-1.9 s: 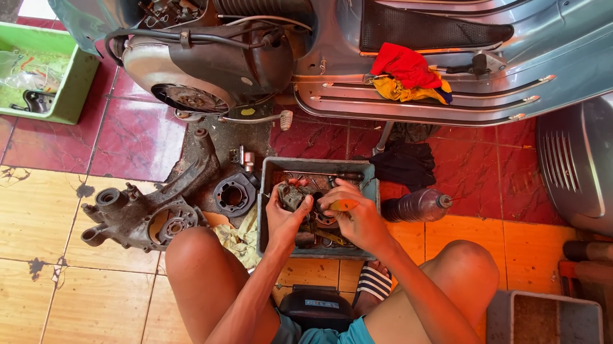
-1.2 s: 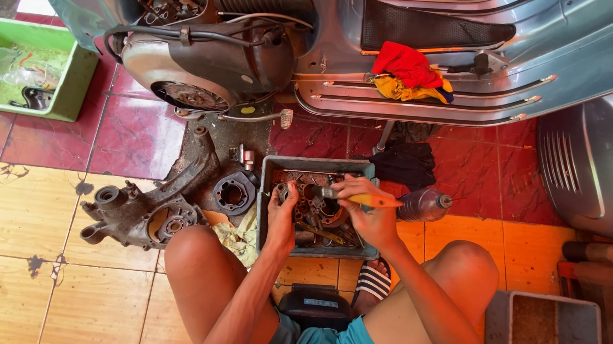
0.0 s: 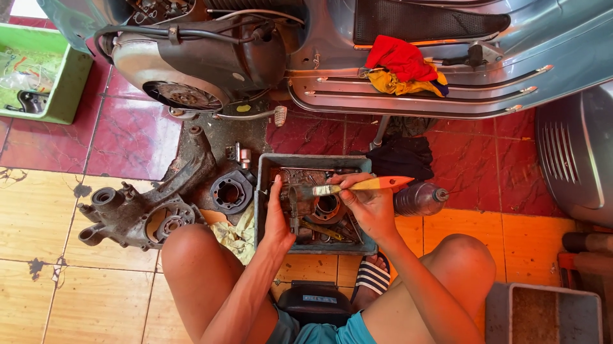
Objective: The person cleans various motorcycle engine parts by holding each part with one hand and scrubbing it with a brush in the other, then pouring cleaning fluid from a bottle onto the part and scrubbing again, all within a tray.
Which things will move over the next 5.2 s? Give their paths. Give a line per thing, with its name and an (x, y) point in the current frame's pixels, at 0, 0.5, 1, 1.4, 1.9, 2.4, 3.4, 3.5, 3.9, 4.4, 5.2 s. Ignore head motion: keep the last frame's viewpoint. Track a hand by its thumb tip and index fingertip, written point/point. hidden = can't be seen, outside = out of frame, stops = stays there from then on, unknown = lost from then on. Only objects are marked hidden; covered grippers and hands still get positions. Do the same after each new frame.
gray metal carburetor: (296, 204) (296, 206) (306, 212) (309, 213) (304, 212) (307, 211) (294, 208) (293, 208) (289, 206) stops
paintbrush with yellow-orange handle: (358, 186) (355, 187) (359, 190) (356, 193) (342, 202) (352, 188) (352, 192) (354, 190) (349, 202) (348, 204) (337, 233)
left hand: (278, 177)/(287, 180) (291, 180)/(290, 185) (293, 188)/(316, 190) (298, 189)/(297, 180) (279, 189)/(305, 186) (297, 184)/(303, 188) (282, 185)/(305, 191) (280, 186)/(304, 188) (275, 186)/(298, 184) stops
right hand: (337, 189)/(340, 187) (336, 188)/(339, 187) (340, 187)/(341, 188) (333, 196)/(337, 195) (317, 207)/(321, 207) (330, 190)/(334, 187) (333, 191)/(336, 190) (332, 190)/(336, 190) (324, 204)/(327, 204) (323, 202)/(325, 202) (313, 227)/(312, 229)

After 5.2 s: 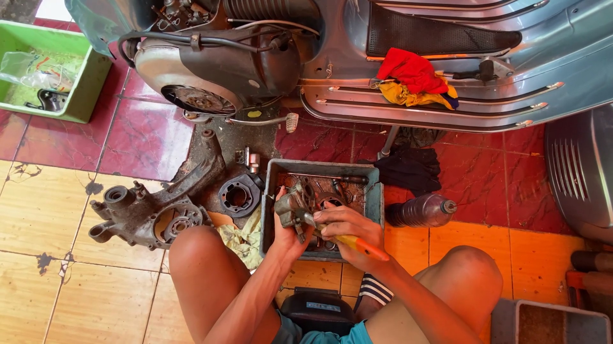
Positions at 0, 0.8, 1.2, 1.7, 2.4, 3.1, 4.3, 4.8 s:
gray metal carburetor: (294, 208) (298, 213) (302, 213) (307, 216) (307, 216) (302, 210) (304, 207) (311, 209)
paintbrush with yellow-orange handle: (345, 238) (351, 223) (354, 220) (350, 228) (350, 226) (345, 231) (357, 208) (363, 205)
left hand: (280, 194)/(306, 191) (282, 195)/(305, 201) (286, 190)/(309, 197) (298, 190)/(302, 204) (296, 188)/(299, 200) (289, 188)/(300, 202) (292, 196)/(307, 199) (297, 193)/(312, 195)
right hand: (321, 231)/(320, 233) (326, 222)/(329, 222) (329, 215)/(330, 217) (320, 226)/(323, 227) (323, 223)/(324, 225) (328, 224)/(325, 230) (334, 206)/(336, 205) (333, 205)/(339, 201)

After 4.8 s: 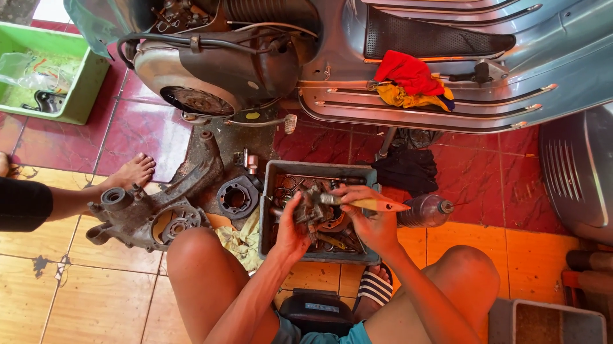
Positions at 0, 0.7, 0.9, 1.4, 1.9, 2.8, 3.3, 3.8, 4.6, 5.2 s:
gray metal carburetor: (310, 207) (313, 207) (314, 207) (316, 211) (315, 213) (309, 208) (308, 207) (303, 203) (293, 198) (293, 197)
paintbrush with yellow-orange handle: (362, 203) (365, 204) (365, 205) (367, 216) (359, 229) (349, 238) (343, 241) (346, 229) (338, 242) (342, 236)
left hand: (297, 192)/(312, 193) (296, 191)/(311, 189) (299, 193)/(314, 193) (293, 197)/(309, 199) (295, 198)/(310, 199) (292, 198)/(306, 198) (286, 193)/(306, 196) (279, 186)/(302, 192) (271, 186)/(296, 183) (272, 185)/(294, 182)
right hand: (333, 203)/(339, 199) (341, 202)/(347, 201) (338, 202)/(344, 201) (342, 212)/(343, 215) (332, 219)/(332, 223) (327, 232)/(327, 235) (325, 228)/(323, 234) (325, 223)/(324, 227) (321, 242)/(322, 244) (328, 234)/(329, 237)

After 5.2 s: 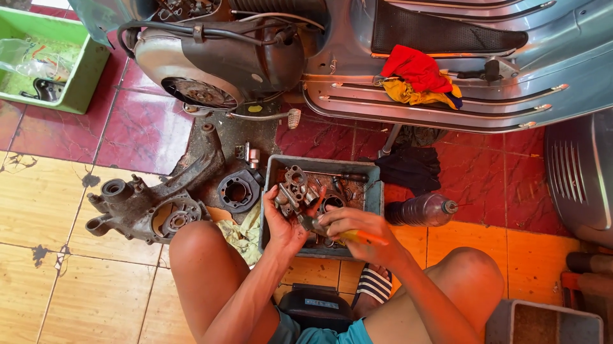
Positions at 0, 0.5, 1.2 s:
paintbrush with yellow-orange handle: (345, 234) (353, 238) (354, 247)
right hand: (330, 232)/(332, 235) (331, 230)/(330, 235) (340, 246)/(333, 238)

